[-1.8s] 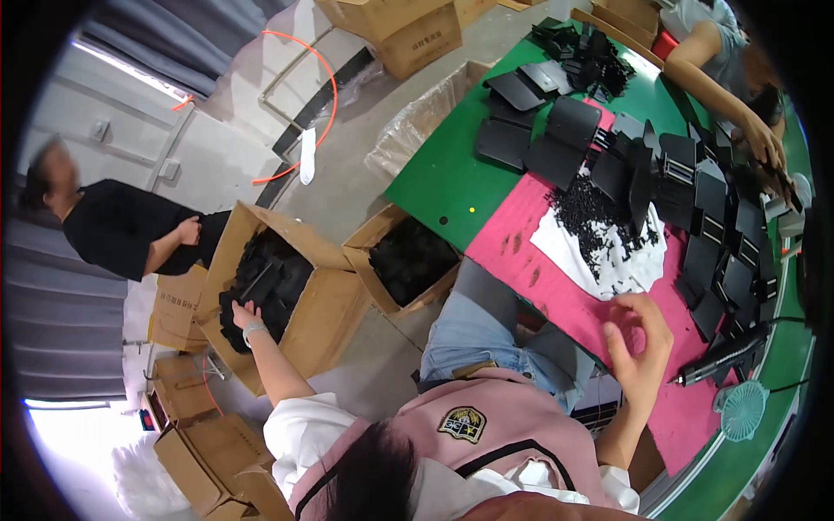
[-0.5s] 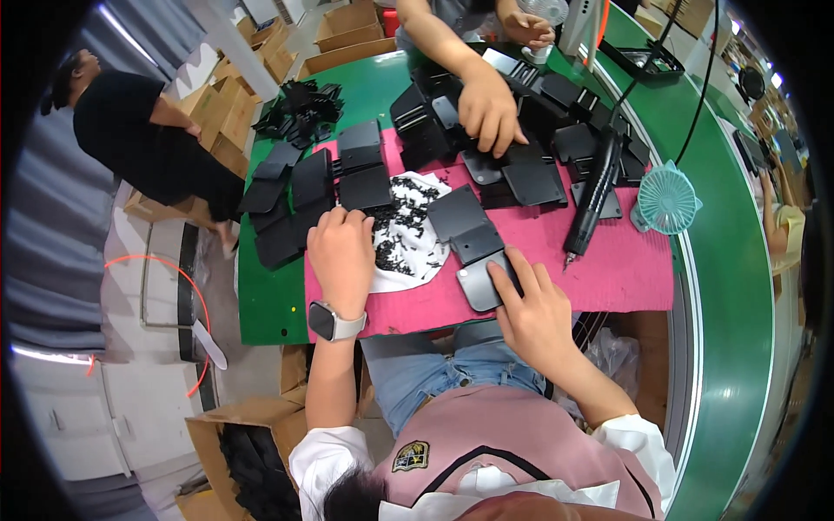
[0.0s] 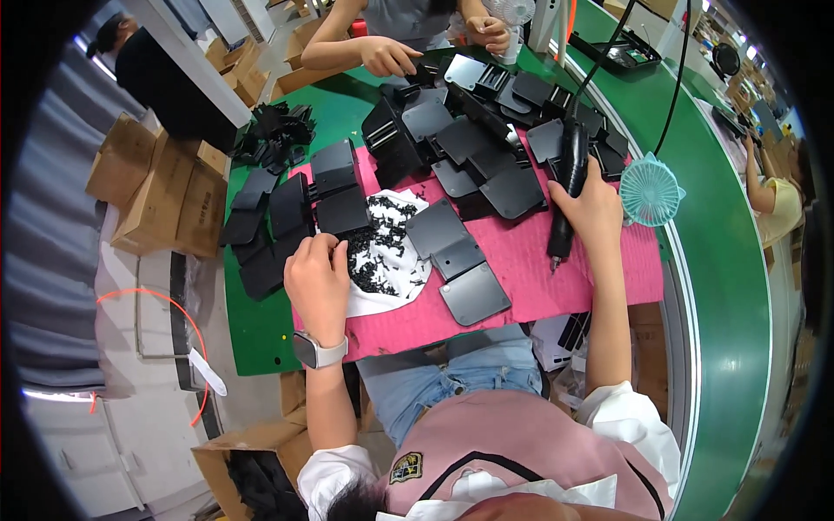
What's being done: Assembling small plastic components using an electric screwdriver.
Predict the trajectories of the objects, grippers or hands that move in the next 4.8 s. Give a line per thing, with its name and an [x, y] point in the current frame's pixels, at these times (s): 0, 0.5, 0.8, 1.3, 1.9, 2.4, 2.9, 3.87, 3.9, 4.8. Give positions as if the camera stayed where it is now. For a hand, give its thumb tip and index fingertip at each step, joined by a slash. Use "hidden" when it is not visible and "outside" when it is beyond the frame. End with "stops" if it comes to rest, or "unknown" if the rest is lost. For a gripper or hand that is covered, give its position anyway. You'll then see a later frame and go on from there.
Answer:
black electric screwdriver: [568, 189] [568, 170] [555, 168] [566, 175] [554, 179] [536, 180] [553, 173] [535, 181] [534, 191] [537, 233]
small black screw: hidden hidden [447, 274] [435, 269] [445, 265] [446, 283] [455, 236] hidden hidden hidden
left hand: [341, 245]/[335, 245] [372, 249]/[371, 249] [429, 273]/[418, 275] [426, 263]/[411, 265] [431, 267]/[438, 258] [444, 292]/[435, 281] [435, 263]/[405, 241] [441, 267]/[417, 249] [441, 267]/[417, 250] [423, 278]/[443, 270]
right hand: [557, 181]/[592, 163] [573, 181]/[534, 116] [602, 169]/[520, 71] [639, 161]/[572, 105] [621, 172]/[559, 123] [588, 169]/[522, 127] [559, 192]/[513, 145] [476, 221]/[478, 201] [475, 227]/[478, 208] [585, 251]/[534, 214]

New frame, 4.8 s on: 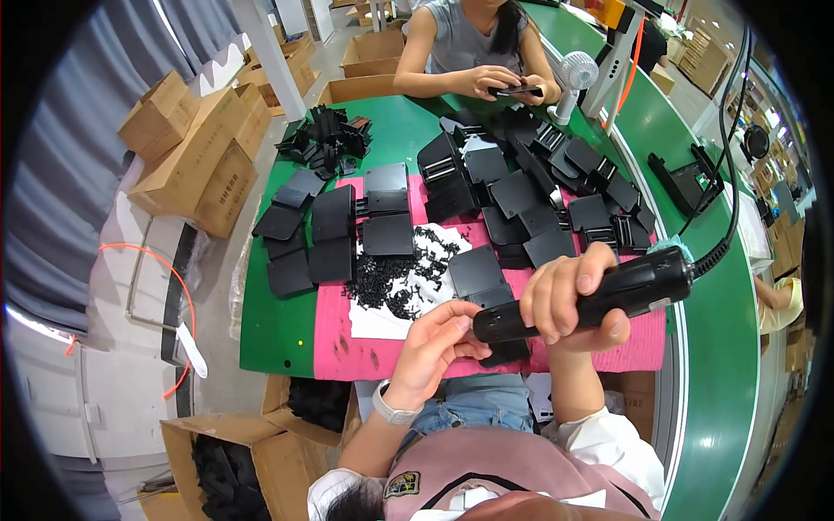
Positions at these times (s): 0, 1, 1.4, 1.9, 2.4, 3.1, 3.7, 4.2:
black electric screwdriver: [586, 297] [594, 306] [582, 288] [559, 271] [535, 254] [623, 300] [590, 300] [579, 294]
black plastic winged assembly: [490, 297] [490, 297] [490, 297] [487, 303] [486, 305] [472, 312] [218, 472] hidden
left hand: [460, 316]/[479, 312] [472, 354]/[475, 349] [474, 336]/[467, 305] [480, 316]/[466, 293] [481, 318]/[467, 296] [475, 331]/[447, 294] [221, 486]/[218, 482] [392, 229]/[364, 212]
right hand: [625, 320]/[589, 281] [644, 340]/[608, 294] [654, 294]/[607, 253] [549, 297]/[531, 249] [512, 283]/[503, 246] [673, 321]/[653, 266] [639, 305]/[617, 259] [616, 298]/[587, 265]

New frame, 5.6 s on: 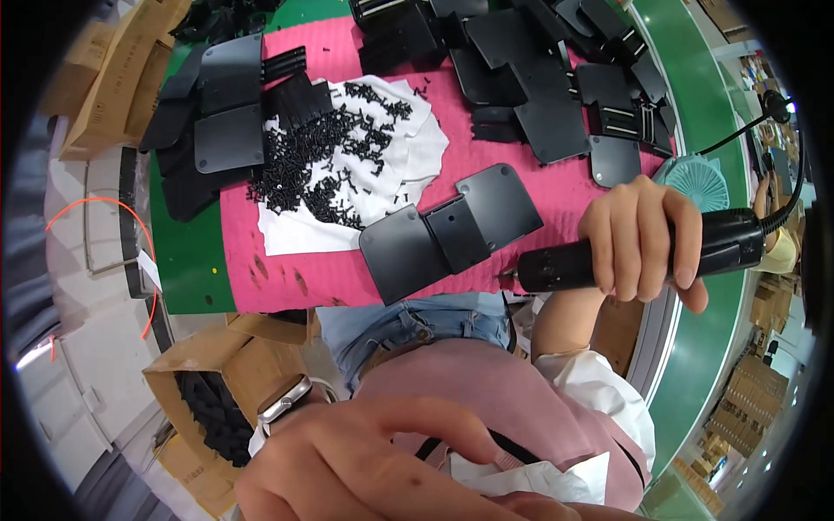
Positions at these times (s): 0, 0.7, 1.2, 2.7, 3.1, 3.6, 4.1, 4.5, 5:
black electric screwdriver: [639, 253] [620, 251] [619, 255] [646, 247] [633, 262] [652, 269] [628, 252] [611, 229] [608, 271]
small black screw: hidden hidden hidden [426, 218] [433, 241] [435, 240] hidden hidden hidden
left hand: outside [415, 287]/[422, 270] [307, 160]/[297, 170] [414, 227]/[426, 213] [424, 249]/[425, 231] [435, 209]/[403, 187] [441, 212]/[405, 207] [441, 209]/[402, 208] [438, 200]/[405, 197]
right hand: [693, 318]/[687, 283] [694, 303]/[682, 267] [682, 315]/[669, 274] [762, 360]/[772, 212] [723, 360]/[712, 233] [686, 347]/[670, 214] [641, 322]/[609, 175] [494, 283]/[498, 200] [476, 341]/[490, 209]

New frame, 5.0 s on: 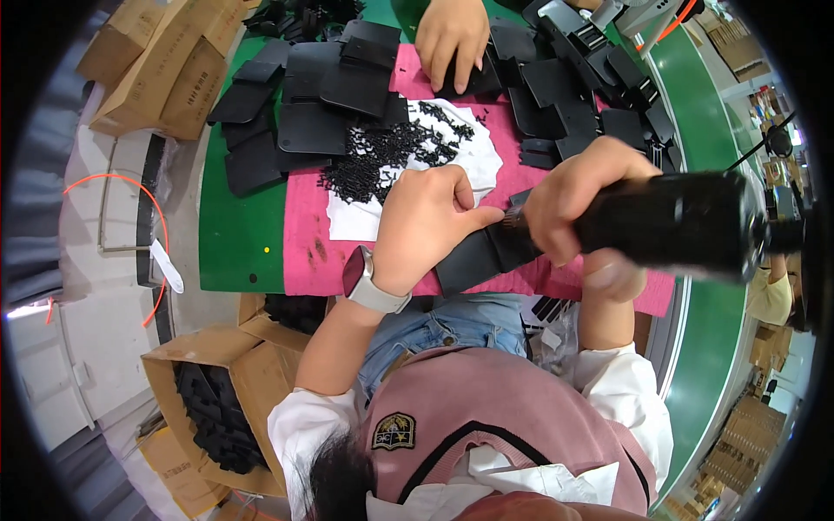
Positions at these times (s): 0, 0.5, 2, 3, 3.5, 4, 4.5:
black electric screwdriver: [639, 225] [643, 224] [673, 275] [647, 312] [627, 311] [617, 321] [661, 357]
black plastic winged assembly: [502, 245] [503, 257] [503, 257] [506, 241] [505, 241] [502, 237] [178, 325]
left hand: [490, 210]/[462, 205] [451, 164]/[506, 176] [525, 261]/[517, 256] [504, 270]/[498, 213] [500, 271]/[501, 213] [497, 267]/[499, 208] [187, 339]/[180, 338]
right hand: [560, 276]/[565, 192] [707, 275]/[675, 187] [743, 326]/[726, 248] [637, 390]/[639, 300] [599, 379]/[603, 309] [573, 370]/[584, 312] [688, 426]/[701, 381]

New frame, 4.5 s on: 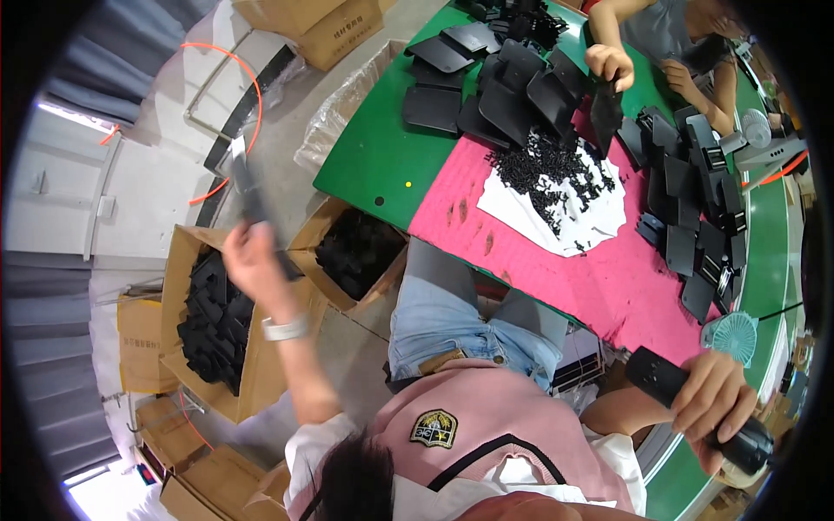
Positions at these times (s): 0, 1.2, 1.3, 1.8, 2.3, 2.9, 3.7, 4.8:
black electric screwdriver: [697, 406] [693, 403] [694, 404] [689, 414] [693, 401] [748, 339] [740, 330] [744, 300]
black plastic winged assembly: [558, 94] [612, 99] [629, 92] [635, 285] [632, 284] [632, 284] [632, 284] [624, 289]
left hand: [259, 225]/[249, 221] [607, 121]/[601, 90] [617, 115]/[606, 83] [609, 290]/[629, 269] [583, 183]/[579, 177] [623, 262]/[631, 258] [619, 275]/[623, 266] [622, 264]/[614, 249]
right hand: [698, 472]/[721, 431] [685, 435]/[700, 398] [685, 438]/[699, 399] [677, 461]/[687, 435] [677, 451]/[687, 420] [755, 395]/[768, 342] [757, 384]/[766, 331] [715, 294]/[715, 263]

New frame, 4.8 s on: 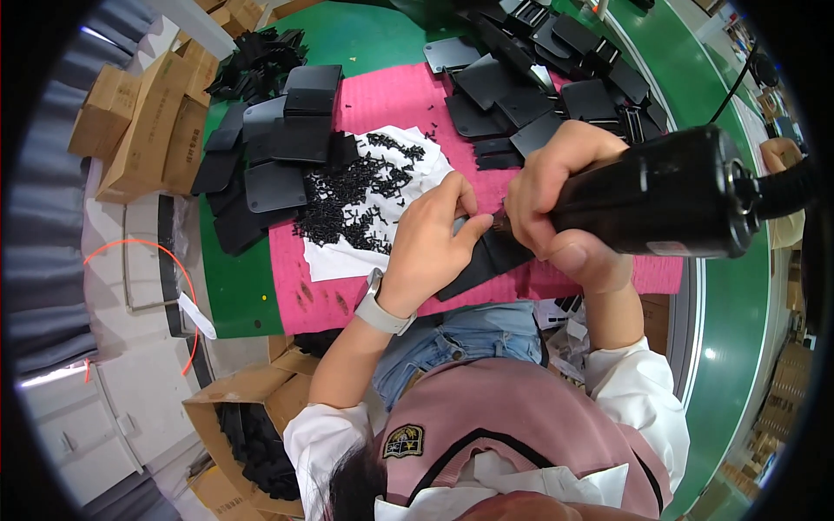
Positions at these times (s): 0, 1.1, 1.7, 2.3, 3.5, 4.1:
black electric screwdriver: [625, 202] [671, 281] [656, 226] [645, 247] [623, 307] [606, 306]
small black screw: hidden hidden [500, 229] [494, 251] hidden hidden
left hand: [487, 220]/[466, 213] [450, 170]/[448, 161] [488, 232]/[485, 222] [486, 259]/[487, 242] [506, 273]/[493, 214] [506, 272]/[494, 217]
right hand: [539, 253]/[546, 178] [679, 368]/[670, 292] [744, 270]/[715, 197] [730, 293]/[692, 215] [602, 390]/[602, 302] [589, 384]/[587, 306]

